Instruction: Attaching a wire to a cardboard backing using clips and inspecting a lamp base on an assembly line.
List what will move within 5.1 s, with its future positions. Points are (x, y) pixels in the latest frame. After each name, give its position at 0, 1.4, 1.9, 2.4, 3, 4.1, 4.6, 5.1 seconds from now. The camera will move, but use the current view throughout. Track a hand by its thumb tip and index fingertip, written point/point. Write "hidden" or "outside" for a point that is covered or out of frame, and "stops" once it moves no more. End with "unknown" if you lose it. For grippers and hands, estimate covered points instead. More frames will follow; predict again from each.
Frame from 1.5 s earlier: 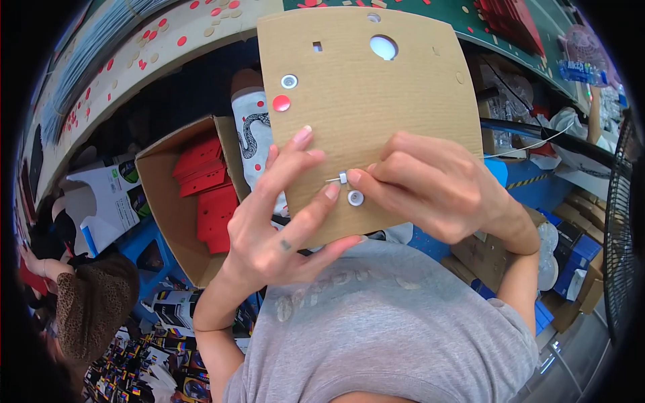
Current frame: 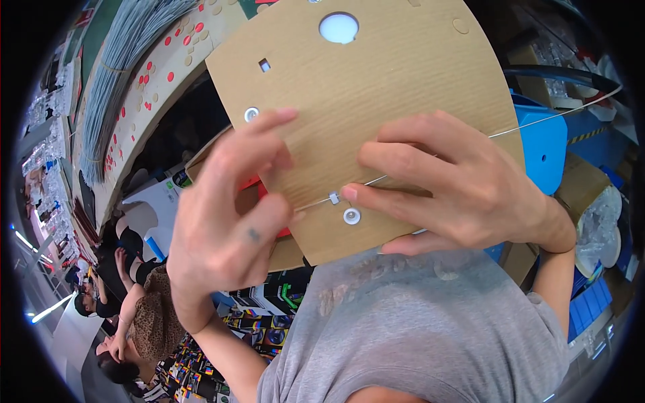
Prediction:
brown and red cardboard backing: (363, 121) (378, 108) (369, 117) (369, 120) (369, 125) (375, 124) (376, 120) (379, 139)
thin silver tie wire: (494, 135) (531, 150) (521, 160) (524, 161) (523, 168) (535, 157) (535, 156) (542, 72)
clear castle lamp with round white base: (339, 28) (316, 72) (331, 85) hidden hidden hidden hidden hidden
left hand: (275, 198)/(263, 215) (409, 190)/(431, 97) (423, 200)/(428, 78) (400, 169)/(420, 78) (407, 161)/(410, 74) (394, 155)/(408, 70) (400, 158)/(403, 67) (388, 94)/(392, 79)
right hand: (409, 236)/(360, 186) (484, 27)/(467, 17) (481, 80)/(450, 37) (483, 88)/(447, 42) (479, 95)/(450, 51) (488, 87)/(447, 40) (491, 92)/(455, 49) (459, 134)/(455, 113)

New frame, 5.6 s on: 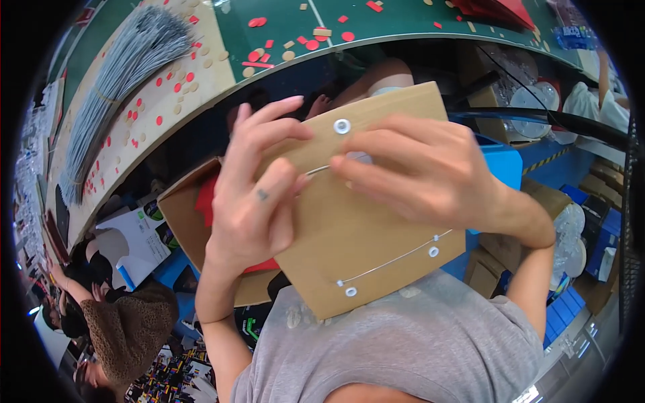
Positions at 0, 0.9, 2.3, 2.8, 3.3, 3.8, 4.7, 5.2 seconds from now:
brown and red cardboard backing: (363, 207) (342, 213) (347, 215) (365, 195) (374, 195) (363, 192) (353, 187) (327, 209)
thin silver tie wire: (408, 254) (439, 142) (429, 158) (470, 202) (446, 216) (439, 182) (433, 232) (363, 273)
clear castle lamp with round white base: hidden hidden hidden (367, 167) (362, 162) (344, 154) hidden hidden
left hand: (297, 178)/(284, 184) (287, 203)/(248, 154) (292, 208)/(254, 143) (282, 194)/(284, 200) (243, 222)/(243, 216) (222, 193)/(253, 188) (220, 270)/(239, 228) (269, 200)/(238, 162)
right hand: (375, 177)/(367, 158) (383, 205)/(316, 179) (358, 210)/(315, 190) (456, 171)/(463, 149) (440, 205)/(449, 187) (424, 203)/(432, 177) (310, 180)/(262, 133) (349, 146)/(358, 99)

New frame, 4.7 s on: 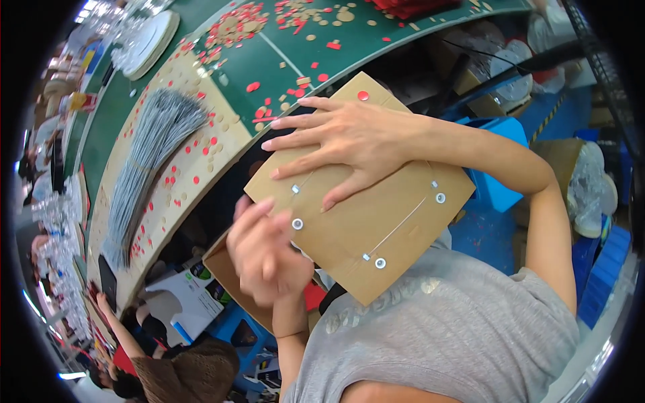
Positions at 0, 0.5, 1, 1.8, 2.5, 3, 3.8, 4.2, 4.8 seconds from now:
brown and red cardboard backing: (361, 191) (346, 214) (355, 236) (369, 221) (380, 225) (380, 223) (390, 218) (381, 208) (380, 202)
thin silver tie wire: (425, 196) (392, 261) (387, 285) (407, 268) (417, 268) (417, 268) (423, 264) (416, 253) (419, 247)
clear castle lamp with round white base: hidden hidden (388, 228) (407, 214) (422, 202) (427, 200) (433, 197) (420, 175) (420, 168)
left hand: (264, 266)/(276, 239) (298, 223)/(265, 196) (311, 208)/(299, 208) (327, 195)/(323, 187) (335, 215)/(333, 195) (333, 217)/(334, 196) (352, 214)/(344, 208) (342, 197)/(332, 185) (325, 200)/(341, 165)
right hand: (326, 197)/(277, 170) (347, 161)/(340, 123) (346, 172)/(329, 167) (350, 187)/(334, 181) (360, 183)/(352, 178) (362, 184)/(352, 180) (352, 174)/(352, 170) (342, 163)/(336, 155) (357, 174)/(355, 162)

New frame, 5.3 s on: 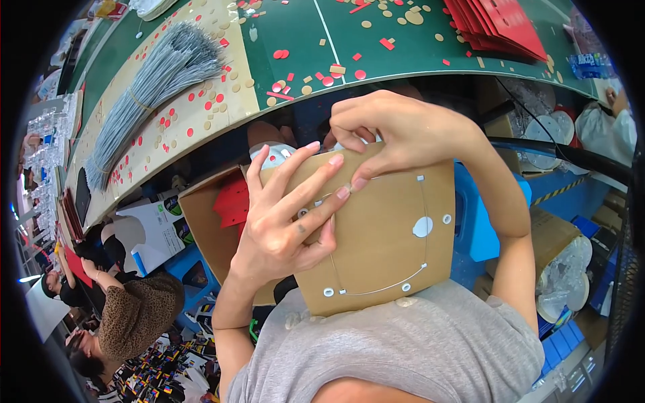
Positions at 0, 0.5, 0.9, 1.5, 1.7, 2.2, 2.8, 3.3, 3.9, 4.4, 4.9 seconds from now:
brown and red cardboard backing: (371, 230) (367, 212) (379, 182) hidden hidden outside outside stops
thin silver tie wire: (385, 288) (381, 283) (393, 241) hidden hidden hidden hidden hidden hidden hidden hidden
clear castle lamp with round white base: (423, 227) (413, 226) (422, 182) hidden hidden hidden hidden hidden hidden hidden hidden
clear castle lamp with round white base: (153, 7) (153, 7) (153, 7) (153, 7) (153, 7) (153, 7) hidden (177, 75) (439, 188) (346, 191) (363, 164)
left hand: (317, 219)/(343, 197) (317, 211)/(335, 175) (307, 171)/(318, 138) (258, 76)/(261, 67) (255, 90)/(257, 79) unknown
right hand: (362, 183)/(372, 144) (448, 123)/(432, 112) (402, 182)/(401, 158) unknown

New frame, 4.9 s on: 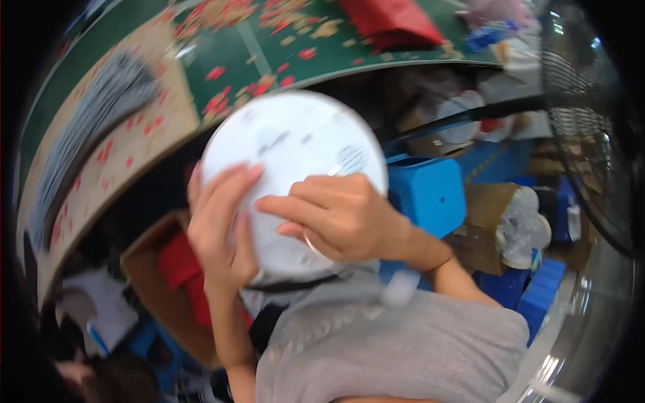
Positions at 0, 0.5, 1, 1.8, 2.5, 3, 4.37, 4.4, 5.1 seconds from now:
clear castle lamp with round white base: (294, 181) (293, 178) (276, 176) (268, 191) (269, 193) (266, 181) (239, 123) (240, 123) (241, 131)
brown and red cardboard backing: hidden hidden hidden hidden (390, 2) outside (271, 185) (273, 185) (265, 199)
left hand: (244, 210)/(253, 170) (165, 262)/(170, 228) (257, 258)/(242, 260) (239, 265)/(248, 277) (236, 269)/(251, 288) (234, 256)/(249, 272) (217, 277)/(239, 261) (222, 275)/(241, 261) (231, 270)/(245, 264)
right hand: (288, 223)/(268, 200) (293, 231)/(266, 233) (269, 246)/(266, 244) (344, 143)/(330, 117) (376, 13)/(404, 10) (375, 17)/(383, 13) (372, 181)/(369, 154) (372, 182)/(368, 154) (365, 198)/(345, 170)

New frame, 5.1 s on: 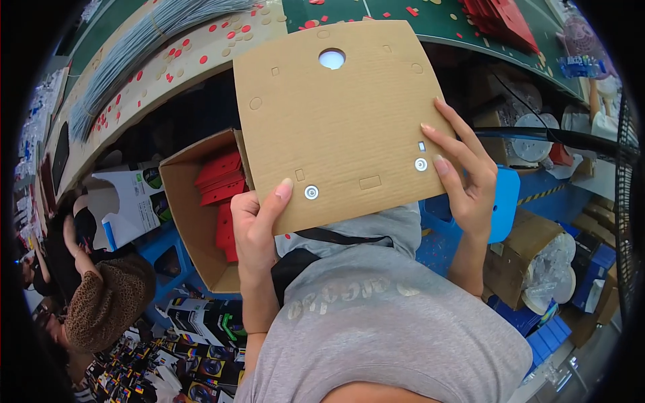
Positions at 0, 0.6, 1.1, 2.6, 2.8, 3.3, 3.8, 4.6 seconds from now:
clear castle lamp with round white base: (332, 59) (330, 68) (336, 74) (343, 85) (349, 87) (352, 82) (372, 96) hidden
brown and red cardboard backing: (341, 126) (343, 135) (345, 138) (353, 140) (360, 144) (352, 143) (343, 146) hidden
left hand: (279, 188)/(295, 187) (288, 187)/(276, 128) (295, 160)/(290, 106) (283, 147)/(291, 96) (287, 146)/(279, 85) (258, 166)/(252, 110) (367, 215)/(364, 147) unknown
right hand: (440, 162)/(430, 126) (438, 164)/(424, 135) (428, 161)/(407, 126) (425, 109)/(422, 86) (428, 108)/(420, 75) (417, 102)/(410, 66) (428, 101)/(429, 92) outside

